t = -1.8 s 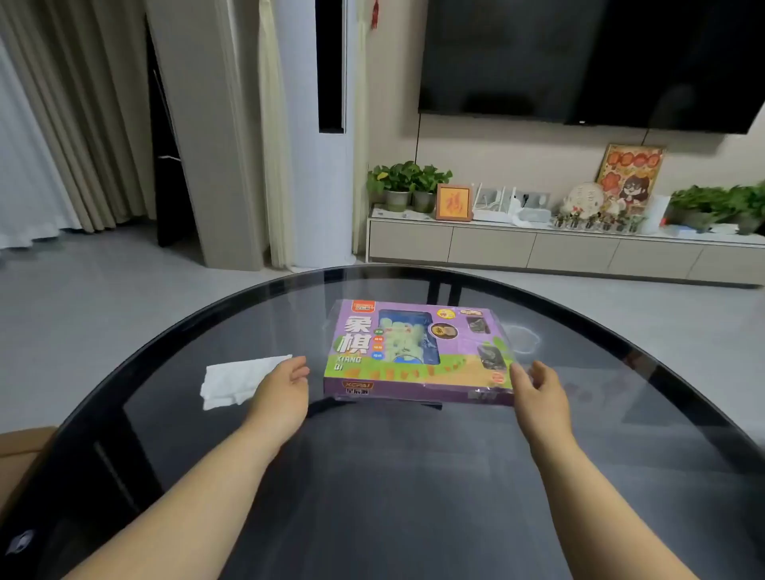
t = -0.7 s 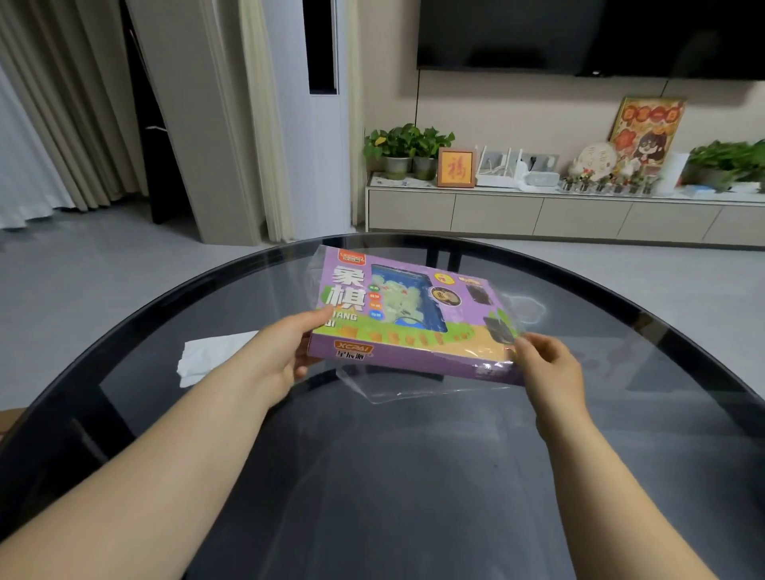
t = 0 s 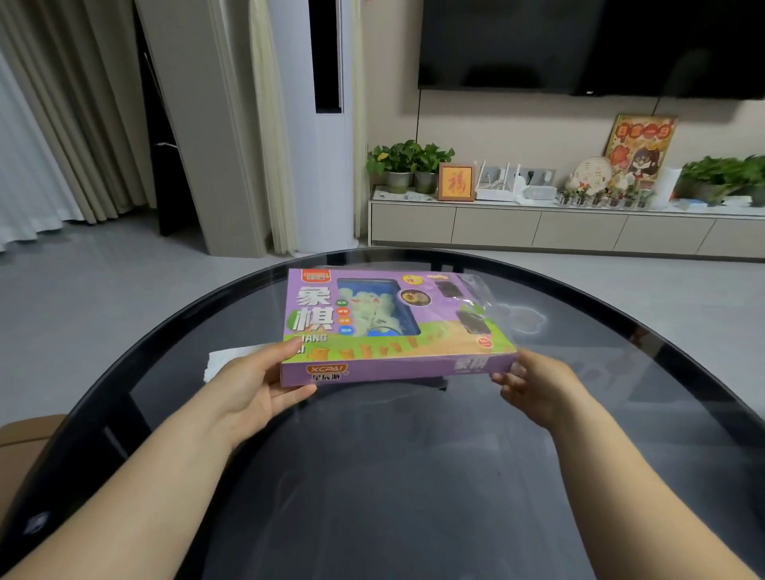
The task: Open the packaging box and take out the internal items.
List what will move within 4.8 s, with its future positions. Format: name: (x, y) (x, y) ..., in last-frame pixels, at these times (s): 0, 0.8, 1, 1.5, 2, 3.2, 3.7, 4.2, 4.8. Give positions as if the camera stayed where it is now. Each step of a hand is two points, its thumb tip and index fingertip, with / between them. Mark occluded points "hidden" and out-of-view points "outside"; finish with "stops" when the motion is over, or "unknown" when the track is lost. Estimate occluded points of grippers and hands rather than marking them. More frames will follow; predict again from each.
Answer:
purple chess packaging box: (394, 323) (300, 334) (270, 337) (240, 352) (283, 380) (351, 519) (346, 528) (334, 549) (288, 561)
clear plastic wrapper: (442, 321) (469, 312) (452, 322) (420, 313) (368, 288) (378, 303) stops
blue case of chess pieces: (373, 307) (277, 319) (247, 321) (211, 335) (246, 367) outside outside outside (254, 571)
left hand: (306, 341)/(312, 344) (194, 364)/(206, 365) (161, 370)/(169, 371) (125, 404)/(135, 401) (179, 418)/(191, 437) outside outside outside outside/(412, 556)
right hand: (504, 354)/(493, 354) (530, 354)/(527, 346) (530, 349)/(554, 346) (412, 363)/(409, 342) (427, 319)/(412, 323) (496, 554)/(503, 528) (500, 565)/outside (563, 572)/(544, 555) outside

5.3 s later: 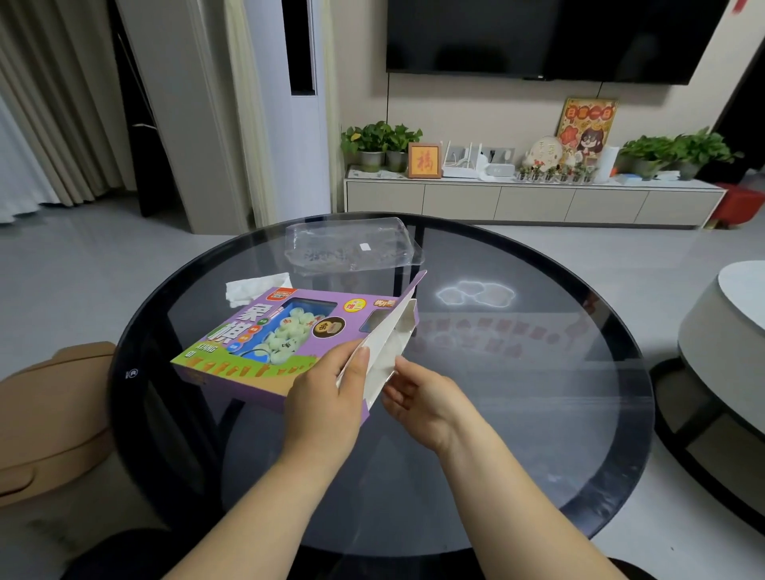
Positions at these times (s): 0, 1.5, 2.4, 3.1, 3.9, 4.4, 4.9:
purple chess packaging box: (299, 344) (316, 357) (304, 358) (215, 378) (436, 235) (485, 240) (453, 249)
clear plastic insert tray: hidden (492, 390) (519, 384) (490, 378) (480, 388) (471, 382) (421, 370)
blue case of chess pieces: (285, 331) (455, 380) (501, 382) (462, 375) (467, 379) (450, 378) (400, 363)
clear case lid: hidden (457, 376) (501, 378) (463, 372) (467, 376) (450, 375) (400, 360)
metal wire puzzle: hidden (519, 371) hidden (523, 350) (524, 342) (509, 336) (465, 320)
metal wire puzzle: hidden (527, 418) hidden (557, 395) (556, 393) (539, 388) (488, 369)
red-lined white chessboard paper: hidden hidden (447, 377) (410, 374) (410, 372) (396, 372) (350, 357)
left hand: (362, 334)/(364, 333) (422, 405)/(406, 359) (254, 342)/(204, 317) (94, 367)/(78, 368) (355, 284)/(344, 274) (391, 328)/(386, 307) (351, 317)/(353, 295)
right hand: (384, 359)/(381, 364) (525, 369)/(542, 357) (552, 348)/(576, 323) (418, 358)/(428, 325) (503, 252)/(498, 248) (525, 252)/(527, 248) (495, 265)/(506, 275)

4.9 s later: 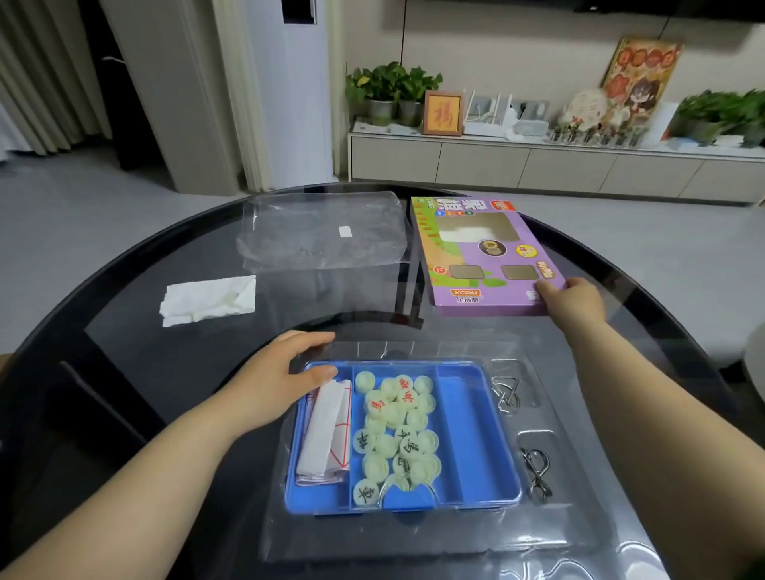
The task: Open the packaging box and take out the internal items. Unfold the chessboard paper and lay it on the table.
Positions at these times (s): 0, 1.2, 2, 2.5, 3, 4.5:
clear plastic insert tray: (430, 448) (381, 469) (400, 491) (401, 483) (417, 561) (403, 490)
blue case of chess pieces: (400, 435) (337, 507) (345, 496) (358, 483) (362, 501) (87, 432)
clear case lid: (400, 432) (337, 500) (345, 491) (358, 478) (362, 496) (85, 427)
metal wire puzzle: (506, 393) (499, 499) stops
metal wire puzzle: (537, 472) hidden hidden hidden (532, 561) (532, 561)
red-lined white chessboard paper: (325, 431) (257, 493) (266, 484) (282, 467) (269, 480) outside
left hand: (331, 361)/(338, 324) outside/(249, 434) outside/(238, 424) outside/(251, 427) outside/(216, 451) (17, 457)/outside
right hand: (541, 278)/(552, 289) (355, 413)/(357, 375) (373, 364)/(377, 378) (357, 372)/(373, 370) (359, 404)/(354, 378) (344, 446)/(367, 400)

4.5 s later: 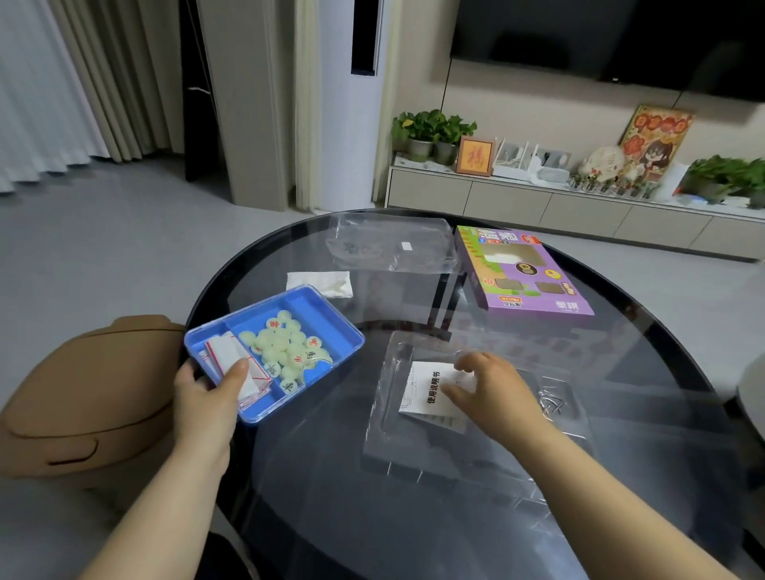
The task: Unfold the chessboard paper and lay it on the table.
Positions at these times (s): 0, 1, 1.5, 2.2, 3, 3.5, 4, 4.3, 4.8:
clear plastic insert tray: (476, 416) (476, 416) (483, 407) (481, 408) (483, 418) (486, 414) (477, 410) (447, 408) (467, 410)
blue case of chess pieces: (276, 352) (292, 357) stops
clear case lid: (276, 348) (292, 354) stops
white instruction booklet: (433, 392) (423, 400) (460, 289) (437, 300) stops
metal wire puzzle: (551, 404) (551, 404) (551, 404) (551, 404) (557, 409) (565, 404) (430, 286) (386, 289) (387, 294)
red-lined white chessboard paper: (235, 365) (252, 367) (253, 374) stops
left hand: (245, 357)/(224, 342) (250, 360)/(200, 335) (407, 365)/(412, 339) (416, 396)/(417, 392) (412, 415)/(414, 398) (416, 416)/(415, 381) (395, 385)/(389, 354) (377, 394)/(384, 351) (382, 387)/(386, 349)
right hand: (439, 378)/(450, 355) (437, 388)/(448, 384) (481, 290)/(477, 278) (536, 360)/(526, 360) (551, 398)/(544, 394) (567, 384)/(545, 384) (443, 283)/(432, 274) (399, 288)/(389, 286) (425, 268)/(406, 264)

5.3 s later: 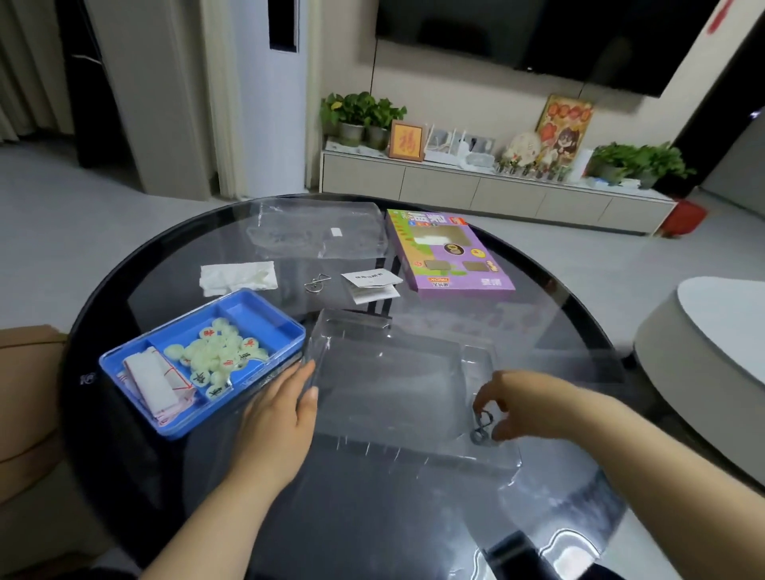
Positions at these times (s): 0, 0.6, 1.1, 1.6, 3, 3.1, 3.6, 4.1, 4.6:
clear plastic insert tray: (409, 389) (404, 387) (352, 390) (375, 378) (300, 219) (279, 214) (237, 235) (250, 237) (250, 237)
blue case of chess pieces: (203, 360) (203, 360) (203, 360) (203, 360) (216, 342) (214, 340) (213, 335) (215, 338) (224, 341)
clear case lid: (203, 356) (203, 356) (203, 356) (203, 356) (215, 338) (214, 336) (213, 332) (214, 336) (223, 338)
metal wire puzzle: (482, 426) (465, 345) (272, 272) (290, 288) stops
red-lined white chessboard paper: (155, 383) (155, 383) (155, 383) (155, 383) (152, 359) (151, 349) (149, 342) (149, 344) (159, 348)
left hand: (311, 378)/(312, 347) (317, 380)/(301, 343) (302, 375)/(282, 332) (299, 375)/(286, 337) (254, 374)/(268, 378) (248, 365)/(262, 370) (238, 360)/(256, 360) (233, 360)/(252, 362) (173, 351)/(136, 319)
right hand: (485, 427)/(465, 406) (462, 349)/(455, 343) (287, 266)/(282, 270) (338, 275)/(335, 267) (363, 206)/(354, 211) (332, 203)/(328, 209) (282, 222)/(295, 228) (302, 228)/(331, 209) (253, 322)/(240, 315)

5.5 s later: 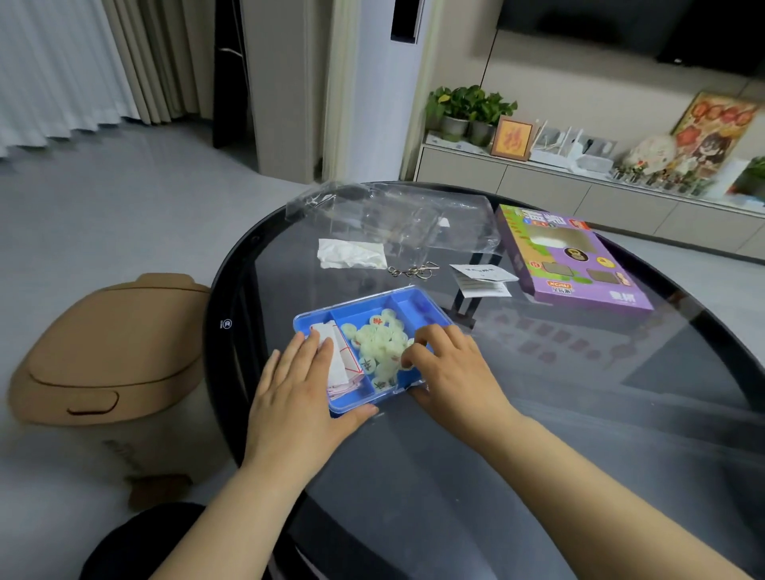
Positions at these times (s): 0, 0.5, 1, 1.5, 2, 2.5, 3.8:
blue case of chess pieces: (375, 346) (383, 351) (394, 352) (418, 372) (451, 385) (465, 389) (421, 348)
clear case lid: (375, 342) (382, 346) (391, 345) (408, 360) (429, 368) (402, 313) (284, 314)
red-lined white chessboard paper: (337, 356) (345, 360) (355, 364) (365, 377) (370, 377) (391, 361) (342, 411)
left hand: (388, 400)/(328, 327) (394, 398)/(344, 310) (397, 420)/(343, 342) (408, 432)/(359, 364) (419, 430)/(395, 405) (355, 248)/(349, 243) (339, 370)/(336, 321)
right hand: (417, 432)/(408, 392) (412, 364)/(402, 347) (436, 365)/(429, 359) (448, 412)/(448, 405) (452, 413)/(461, 416) (479, 409)/(476, 407) (394, 350)/(396, 346)

